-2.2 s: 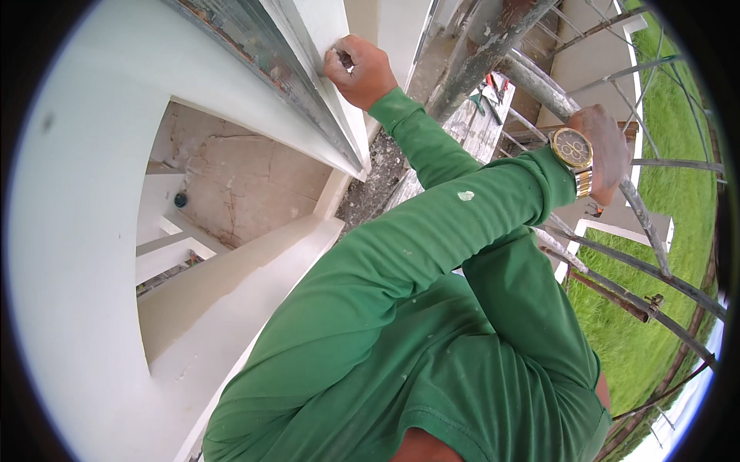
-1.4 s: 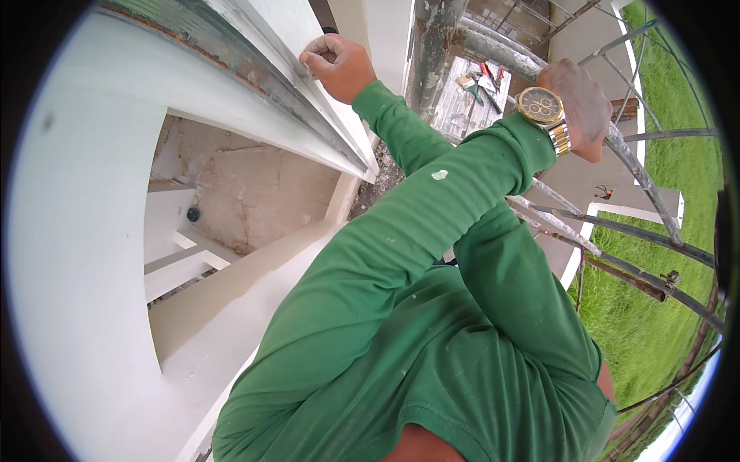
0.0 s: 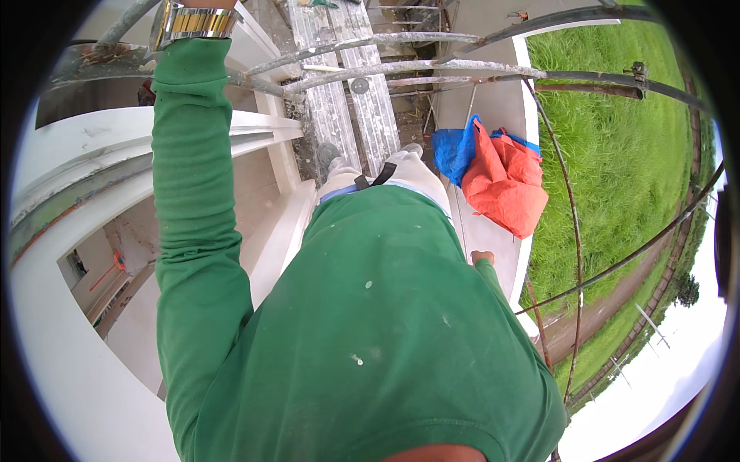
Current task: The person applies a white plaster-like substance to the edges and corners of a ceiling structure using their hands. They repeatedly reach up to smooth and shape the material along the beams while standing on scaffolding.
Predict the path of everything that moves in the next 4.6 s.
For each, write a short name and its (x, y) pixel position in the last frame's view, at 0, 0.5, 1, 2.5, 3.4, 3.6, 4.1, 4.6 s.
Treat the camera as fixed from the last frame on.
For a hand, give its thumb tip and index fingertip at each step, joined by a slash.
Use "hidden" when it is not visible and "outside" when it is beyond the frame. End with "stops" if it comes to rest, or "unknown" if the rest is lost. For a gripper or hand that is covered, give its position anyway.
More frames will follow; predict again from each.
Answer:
right hand: (476, 251)/(481, 255) (494, 190)/(492, 195) (524, 106)/(524, 101) outside/(555, 8) outside/(550, 13) stops

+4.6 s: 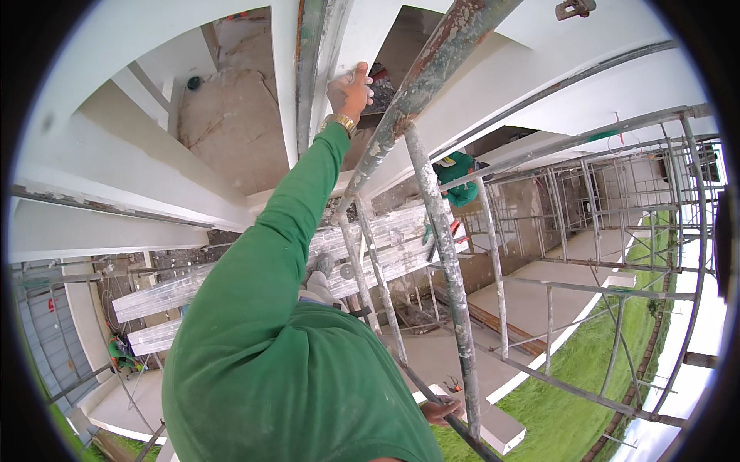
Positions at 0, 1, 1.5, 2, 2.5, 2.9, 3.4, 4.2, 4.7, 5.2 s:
left hand: (364, 65)/(369, 86) (297, 288)/(282, 289) (276, 80)/(252, 66) (292, 58)/(270, 37) (292, 62)/(277, 38) (288, 62)/(272, 41) (296, 71)/(263, 42) (306, 65)/(279, 47) (307, 61)/(281, 41) (302, 64)/(279, 47)
right hand: (461, 403)/(448, 401) (439, 385)/(432, 385) (439, 385)/(438, 384) (440, 384)/(438, 382) (440, 383)/(438, 382) (440, 385)/(437, 383) (438, 385)/(437, 383) (436, 384)/(436, 383) (434, 384)/(433, 382) (433, 381)/(429, 381)

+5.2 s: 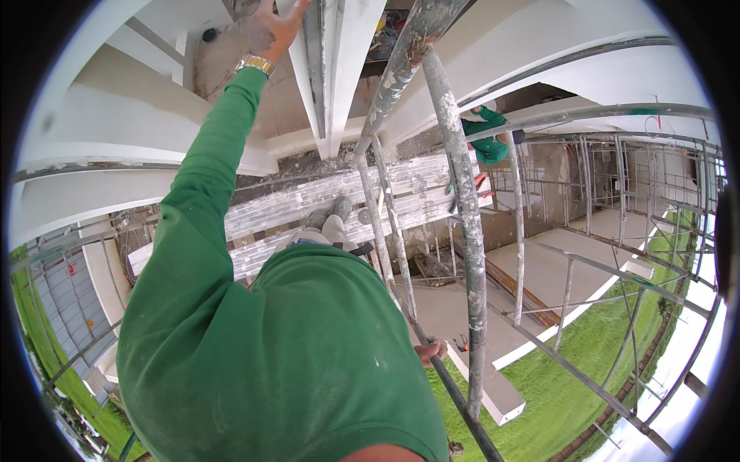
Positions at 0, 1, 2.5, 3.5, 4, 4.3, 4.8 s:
right hand: (440, 342)/(437, 341) (434, 337)/(430, 337) (437, 335)/(431, 336) (435, 332)/(431, 333) (428, 321)/(428, 323) (414, 289)/(416, 290) (368, 231)/(373, 228)

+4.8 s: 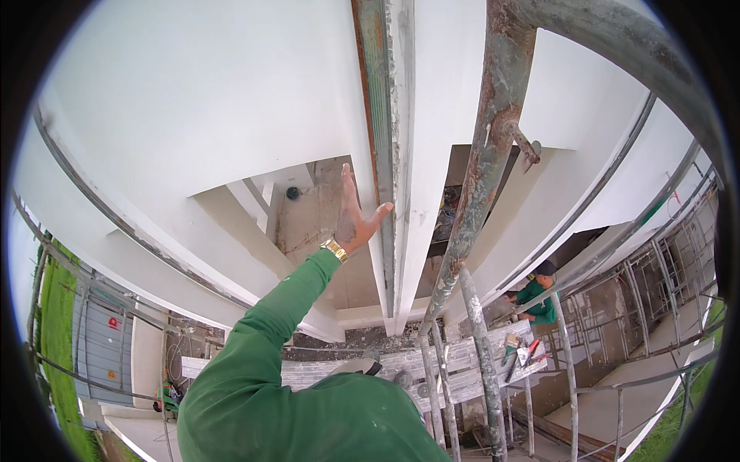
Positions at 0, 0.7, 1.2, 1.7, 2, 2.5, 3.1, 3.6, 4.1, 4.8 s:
left hand: (390, 204)/(346, 164) (370, 15)/outside (362, 16)/outside stops
right hand: (424, 400)/(429, 397) (385, 325)/(392, 315) (381, 231)/(401, 218) (376, 218)/(395, 208) stops

